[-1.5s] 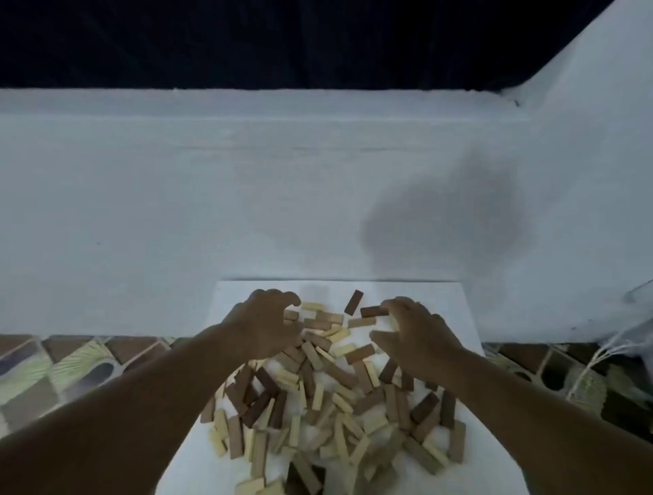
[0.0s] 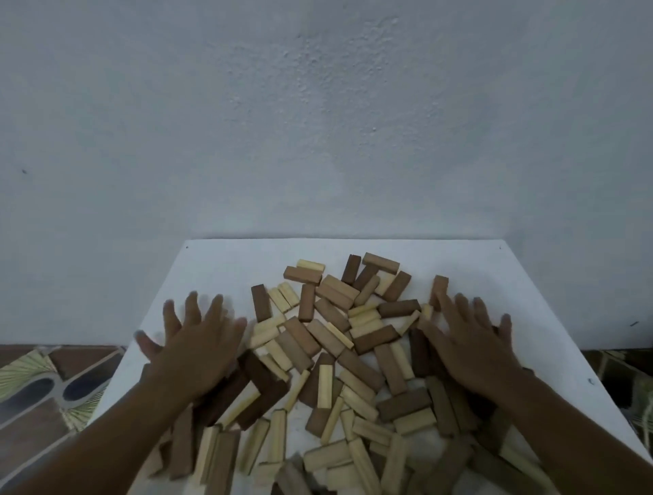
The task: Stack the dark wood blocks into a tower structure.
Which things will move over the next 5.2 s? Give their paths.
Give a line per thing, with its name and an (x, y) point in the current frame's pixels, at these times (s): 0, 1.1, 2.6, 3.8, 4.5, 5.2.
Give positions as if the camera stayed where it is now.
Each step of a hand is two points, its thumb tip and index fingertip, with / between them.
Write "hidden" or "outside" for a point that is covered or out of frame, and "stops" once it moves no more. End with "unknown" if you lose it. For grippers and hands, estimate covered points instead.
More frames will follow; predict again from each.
pile of wooden blocks: (342, 378) (325, 403) (334, 379) stops
dark brown wood block: hidden outside outside outside (348, 479) outside
left hand: (239, 318)/(224, 293) outside/(218, 447) outside/(241, 400) outside outside/(280, 481) outside
right hand: (426, 318)/(439, 287) outside/(423, 426) outside/(346, 414) outside (321, 487)/(343, 484) outside

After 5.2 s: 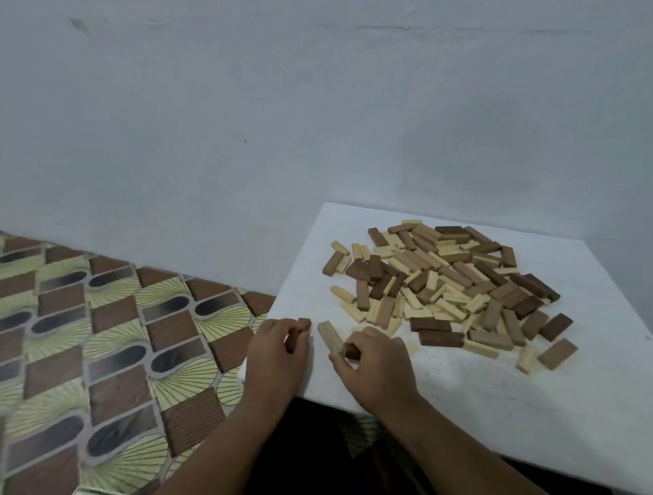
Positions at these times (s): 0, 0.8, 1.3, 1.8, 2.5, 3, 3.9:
medium brown wood block: (296, 335) (304, 330) (307, 331) stops
tan wood block: (332, 338) (320, 334) (320, 331) (322, 328) stops
dark brown wood block: (351, 351) (335, 327) stops
medium brown wood block: (333, 263) (333, 263) (333, 263) (333, 263) (333, 263) (325, 257) (330, 345)
brown wood block: (362, 295) (362, 295) (362, 295) (362, 295) (362, 295) (362, 295) (366, 342)
left hand: (305, 334)/(305, 328) (313, 347)/(309, 325) (317, 349)/(308, 329) (322, 345)/(316, 324) (335, 270)/(323, 248) (323, 267)/(315, 248) (343, 354)/(338, 333)
right hand: (332, 352)/(348, 361) (337, 340)/(336, 330) (334, 350)/(333, 332) (336, 346)/(333, 325) (368, 268)/(373, 257) (371, 265)/(377, 248) (359, 352)/(375, 338)

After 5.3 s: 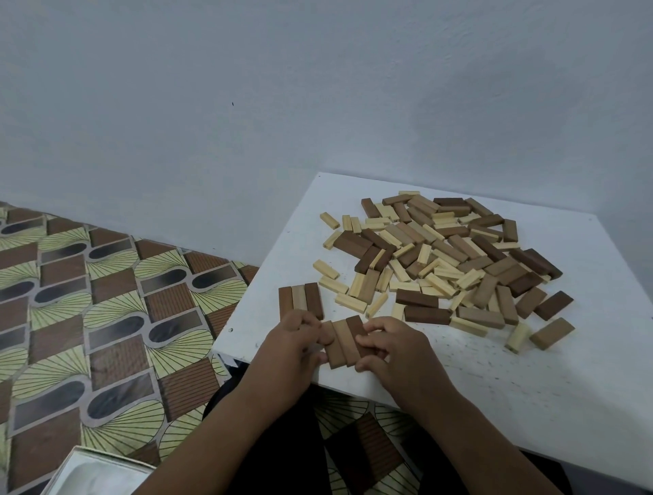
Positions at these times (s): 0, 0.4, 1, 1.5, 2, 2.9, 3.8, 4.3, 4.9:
medium brown wood block: (333, 347) (333, 347) (340, 356) (346, 359) (347, 358) (302, 307) stops
light brown wood block: (347, 342) (347, 342) (348, 342) (349, 344) (349, 343) (300, 296) stops
brown wood block: (359, 334) (359, 334) (347, 326) (350, 330) (350, 329) (298, 284) stops
left hand: (324, 356)/(332, 342) (323, 356)/(330, 344) (331, 361)/(336, 334) (335, 364)/(350, 313) (339, 365)/(351, 314) (294, 324)/(285, 275) (285, 320)/(278, 273) (285, 317)/(277, 275) (299, 317)/(279, 277)
right hand: (358, 358)/(354, 334) (359, 360)/(354, 335) (358, 376)/(359, 347) (365, 371)/(368, 330) (362, 370)/(361, 332) (320, 315)/(316, 283) (326, 320)/(328, 288) (321, 316)/(323, 293) (314, 317)/(319, 291)

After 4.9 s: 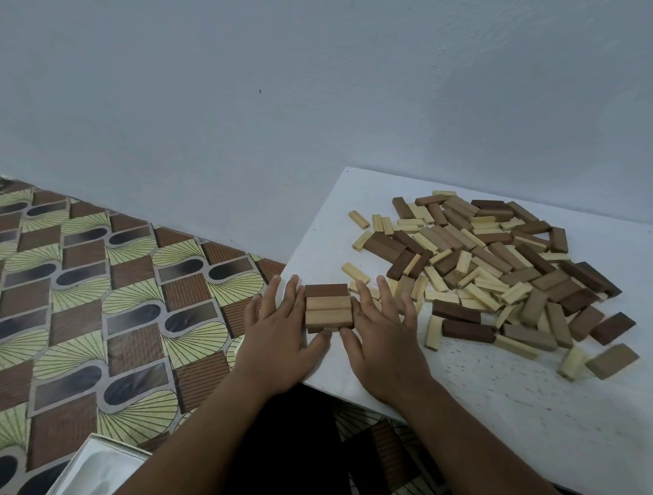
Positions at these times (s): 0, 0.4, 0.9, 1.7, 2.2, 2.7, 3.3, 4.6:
brown wood block: (381, 249) (381, 249) (381, 249) (381, 249) (381, 249) (381, 249) (387, 247) (410, 305)
dark reddish wood block: hidden hidden hidden hidden (401, 262) (400, 263) (402, 247) (459, 336)
left hand: (328, 325)/(306, 279) (326, 324)/(301, 276) (311, 320)/(304, 275) (312, 318)/(303, 274) (294, 307)/(295, 265) (348, 250)/(348, 239) (373, 246)/(401, 241) (426, 312)/(414, 312)
right hand: (344, 326)/(349, 297) (345, 322)/(352, 288) (350, 319)/(352, 287) (352, 319)/(352, 287) (375, 305)/(362, 288) (381, 272)/(398, 245) (392, 261)/(400, 251) (459, 351)/(465, 341)

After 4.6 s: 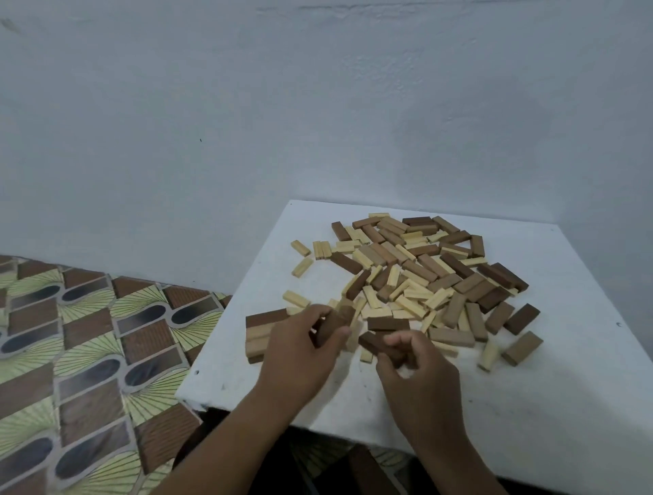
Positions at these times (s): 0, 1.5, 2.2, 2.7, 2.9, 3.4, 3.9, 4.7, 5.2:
brown wood block: (334, 322) (317, 386) (313, 388) (278, 353) (255, 337) (241, 324) (244, 329) (251, 334) (251, 334)
dark reddish wood block: (375, 345) (335, 386) (329, 386) (293, 349) (269, 333) (256, 321) (258, 326) (266, 331) (266, 331)
dark reddish wood block: (394, 353) (353, 385) (347, 383) (313, 345) (288, 329) (273, 317) (275, 321) (281, 328) (281, 328)
left hand: (348, 327)/(338, 329) (309, 369)/(317, 371) (329, 412)/(333, 337) (294, 375)/(295, 321) (270, 362)/(267, 301) (261, 345)/(247, 277) (265, 351)/(250, 280) (292, 283)/(296, 265) (332, 267)/(354, 252)
right hand: (383, 359)/(383, 348) (337, 416)/(332, 346) (337, 414)/(327, 352) (303, 377)/(295, 320) (279, 361)/(272, 309) (266, 340)/(256, 293) (268, 351)/(258, 298) (359, 292)/(334, 276) (367, 274)/(356, 271)

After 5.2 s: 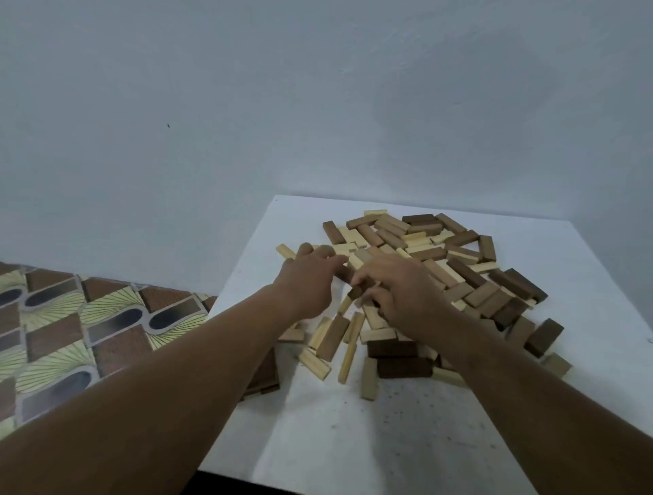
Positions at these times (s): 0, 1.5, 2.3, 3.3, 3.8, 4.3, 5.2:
dark brown wood block: (345, 272) (338, 403) (340, 421) (338, 433) (341, 450) (339, 440) (341, 441)
light brown wood block: (333, 338) (389, 411) (372, 416) (364, 430) (365, 435) (362, 433) (355, 431)
dark brown wood block: (359, 290) (411, 406) (421, 425) (386, 442) (388, 448) (386, 443) (369, 415)
left hand: (322, 279)/(348, 259) (345, 411)/(338, 404) (328, 441)/(341, 407) (338, 465)/(338, 441) (348, 469)/(354, 417) (347, 455)/(343, 422) (328, 457)/(346, 420)
right hand: (365, 290)/(351, 286) (363, 449)/(389, 397) (418, 434)/(427, 410) (367, 459)/(368, 442) (371, 466)/(384, 467) (367, 462)/(365, 442) (382, 453)/(370, 442)

